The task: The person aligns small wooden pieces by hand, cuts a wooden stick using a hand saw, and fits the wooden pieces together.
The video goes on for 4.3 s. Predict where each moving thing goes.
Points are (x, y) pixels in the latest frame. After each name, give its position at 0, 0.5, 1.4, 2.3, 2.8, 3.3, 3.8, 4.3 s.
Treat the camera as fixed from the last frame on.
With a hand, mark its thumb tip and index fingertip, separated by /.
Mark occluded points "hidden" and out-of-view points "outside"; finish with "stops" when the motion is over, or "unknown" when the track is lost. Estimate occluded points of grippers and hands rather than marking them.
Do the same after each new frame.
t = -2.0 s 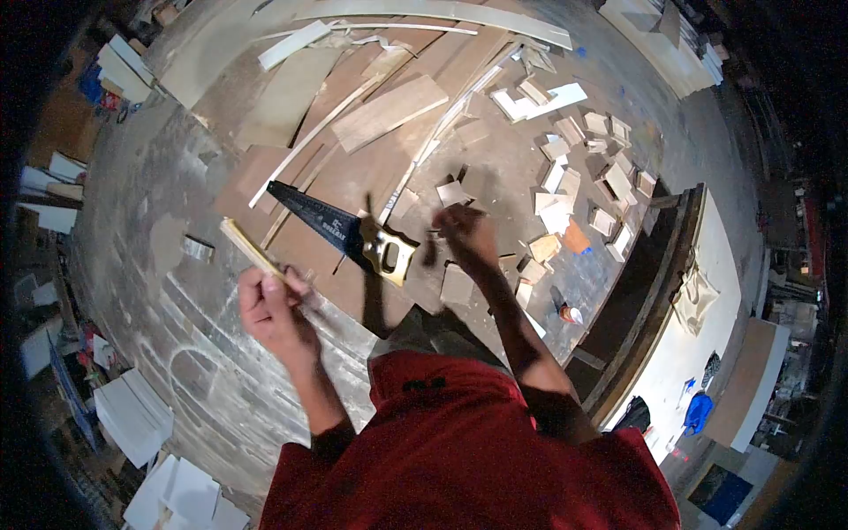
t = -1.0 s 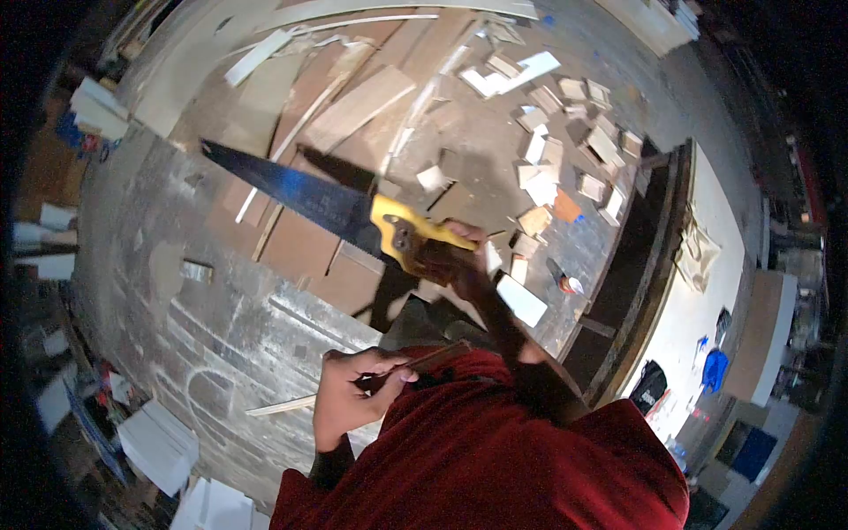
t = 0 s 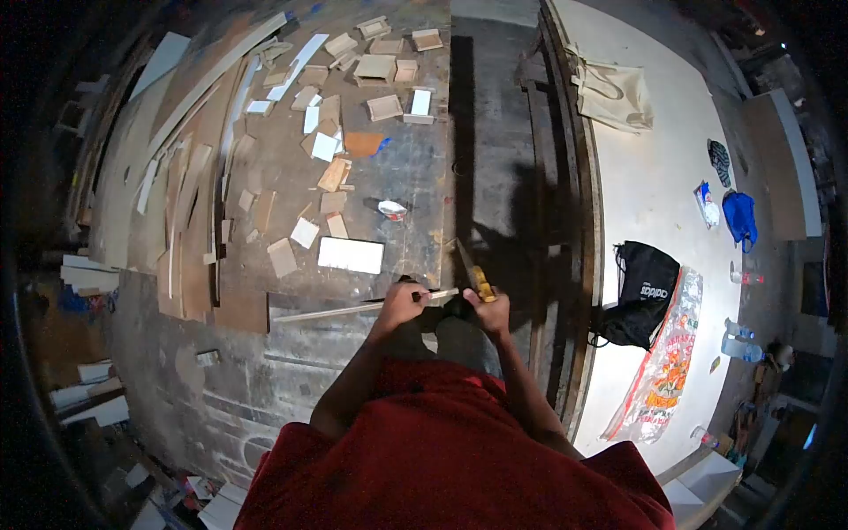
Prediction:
hand saw with yellow handle: (473, 270) (454, 266) (465, 256) (490, 271) (446, 274) (437, 266) (439, 251) (441, 265)
long thin wooden stick: (367, 307) (366, 302) (376, 276) (384, 281) (376, 281) stops
left hand: (429, 294)/(427, 293) (435, 292)/(433, 294) (441, 282)/(434, 278) (435, 278)/(429, 278) (428, 282)/(431, 276) (428, 279)/(433, 273) (431, 283)/(436, 275) (430, 287)/(435, 279)
right hand: (470, 291)/(476, 292) (450, 286)/(457, 287) (460, 282)/(468, 285) (493, 310)/(489, 315) (445, 316)/(447, 323) (435, 309)/(440, 317) (439, 290)/(441, 296) (441, 307)/(444, 313)

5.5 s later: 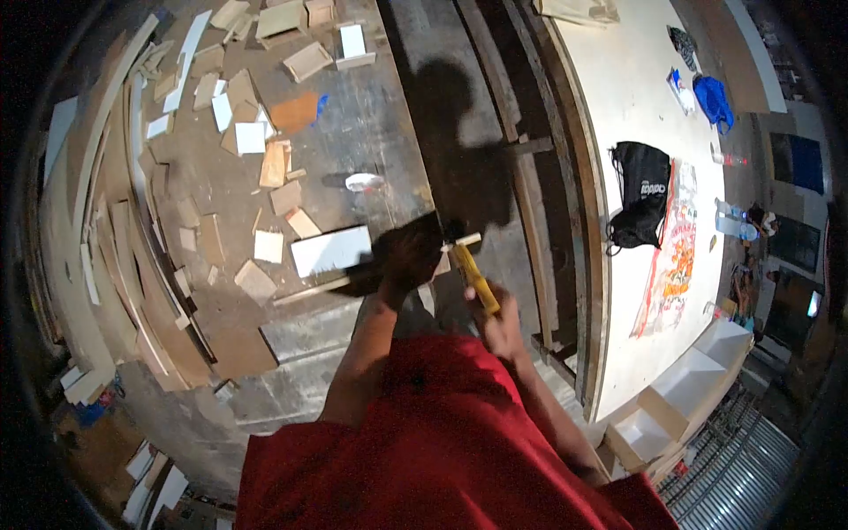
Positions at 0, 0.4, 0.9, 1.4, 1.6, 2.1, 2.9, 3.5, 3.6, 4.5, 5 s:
left hand: (437, 252)/(440, 239) (436, 258)/(441, 245) (436, 259)/(441, 246) (437, 258)/(443, 245) (438, 254)/(444, 241) (436, 262)/(443, 250) (439, 259)/(446, 247) (426, 219)/(424, 210) (423, 217)/(421, 208) (425, 221)/(422, 210) (426, 223)/(419, 208)
right hand: (476, 287)/(476, 279) (477, 298)/(476, 299) (484, 299)/(483, 302) (474, 293)/(474, 300) (477, 296)/(476, 301) (483, 306)/(484, 316) (480, 305)/(486, 303) (480, 313)/(480, 319) (482, 301)/(481, 310) (478, 294)/(477, 298) (480, 302)/(482, 309)

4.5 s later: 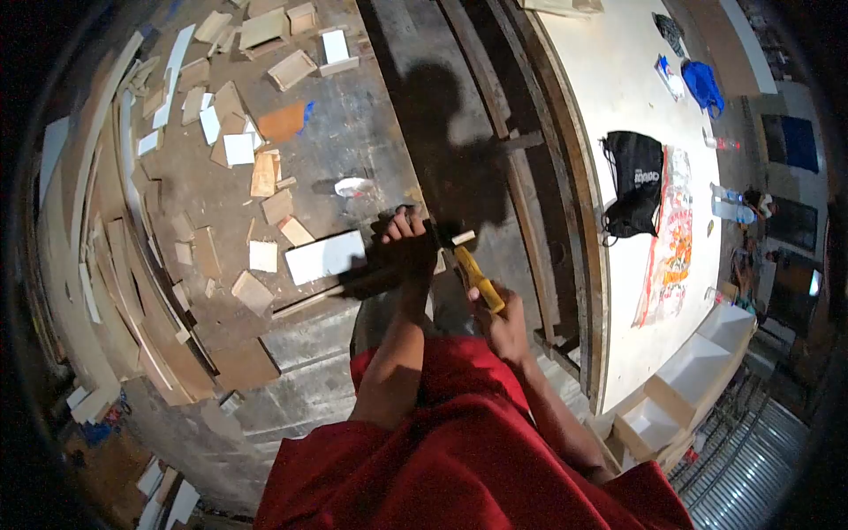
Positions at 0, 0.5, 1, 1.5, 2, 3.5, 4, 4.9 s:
hand saw with yellow handle: (458, 252) (461, 258) (465, 263) (472, 269) (478, 269) (466, 264) (469, 265) (463, 259)
right hand: (472, 293)/(472, 297) (475, 300)/(477, 308) (480, 310)/(480, 311) (490, 315)/(489, 319) (498, 318)/(497, 324) (481, 307)/(482, 312) (485, 308)/(482, 306) (479, 298)/(480, 308)

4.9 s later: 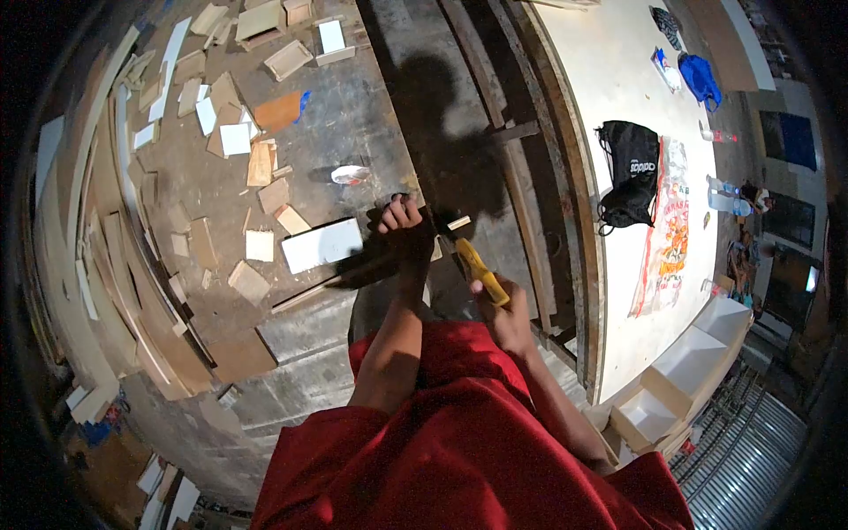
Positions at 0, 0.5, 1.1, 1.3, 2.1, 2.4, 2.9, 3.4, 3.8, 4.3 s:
hand saw with yellow handle: (460, 244) (487, 241) (451, 207) (455, 206) (492, 196) (520, 191) (575, 178) (639, 145) (148, 255) (124, 272)
long thin wooden stick: (370, 268) (365, 268) (362, 269) (363, 271) (354, 273) (351, 272) (290, 333) (177, 358) (159, 354) (160, 354)
short wooden stick piece: hidden hidden hidden hidden (476, 223) (505, 216) (551, 204) (527, 283) (206, 365) (172, 355)
left hand: (410, 207)/(407, 199) (414, 211)/(409, 200) (413, 213)/(410, 199) (414, 213)/(411, 197) (420, 213)/(420, 208) (426, 252)/(413, 240) (351, 293)/(350, 283) (156, 330)/(152, 324) (128, 347)/(120, 339) unknown
right hand: (476, 282)/(477, 293) (510, 286)/(506, 299) (461, 215)/(460, 225) (460, 216)/(458, 220) (495, 213)/(496, 215) (514, 209)/(518, 210) (562, 201)/(561, 203) (553, 295)/(565, 287) (193, 365)/(212, 351) (167, 354)/(163, 331)

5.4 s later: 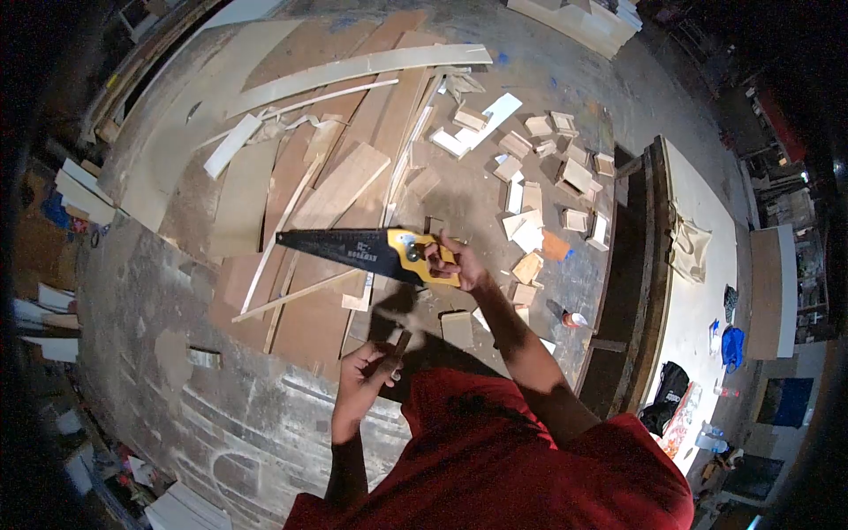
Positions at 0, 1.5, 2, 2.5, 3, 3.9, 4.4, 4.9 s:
short wooden stick piece: (399, 350) (539, 344) (585, 333) (613, 380) (608, 390) (642, 392) (671, 370) (689, 331)
white rectangular sanding block: (541, 344) (530, 348) (516, 346) (588, 366) (642, 376) (605, 401) (653, 358) (647, 343)
left hand: (396, 362)/(397, 357) (541, 357)/(537, 352) (583, 353)/(579, 338) (608, 381)/(611, 371) (587, 400)/(590, 393) (617, 389)/(633, 382) (648, 380)/(666, 374) (684, 336)/(692, 312)
right hand: (445, 231)/(428, 254) (550, 364)/(565, 346) (540, 361)/(548, 336) (606, 411)/(633, 359) (631, 417)/(663, 372) (638, 442)/(600, 416) (691, 392)/(654, 373) (680, 379)/(667, 327)

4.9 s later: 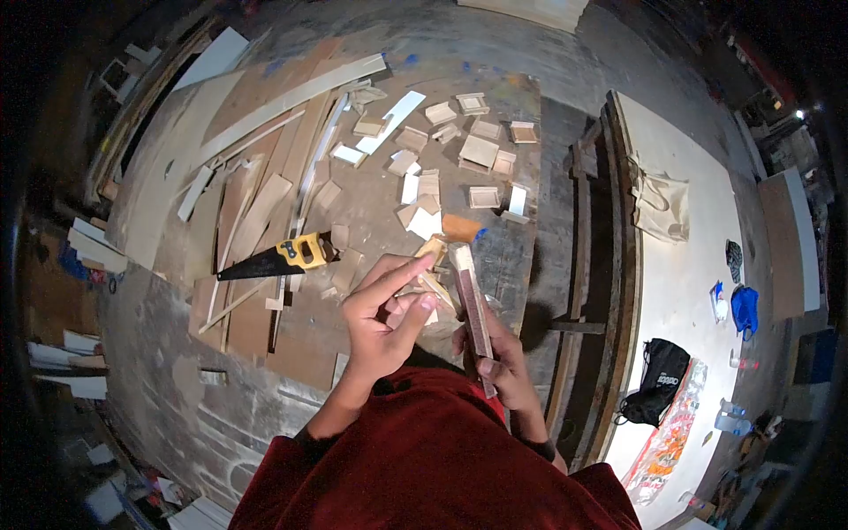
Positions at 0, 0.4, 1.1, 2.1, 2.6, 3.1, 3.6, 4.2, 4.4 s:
short wooden stick piece: (437, 289) (435, 285) (374, 287) (407, 313) (409, 314) (373, 296) (390, 327) (378, 323) (355, 336)
white rectangular sanding block: (473, 315) (462, 301) (433, 323) (452, 282) (447, 309) (467, 313) (448, 304) (425, 318) (425, 299)
left hand: (431, 297)/(428, 261) (432, 276)/(434, 263) (361, 269)/(363, 268) (399, 324)/(413, 339) (407, 323)/(415, 338) (363, 305)/(382, 325) (376, 331)/(394, 341) (370, 333)/(378, 331) (346, 338)/(353, 332)
right hand: (476, 362)/(475, 291) (453, 361)/(484, 286) (427, 383)/(460, 305) (462, 342)/(463, 261) (471, 368)/(452, 297) (476, 360)/(456, 297) (465, 362)/(469, 303) (424, 382)/(459, 297) (416, 357)/(460, 287)

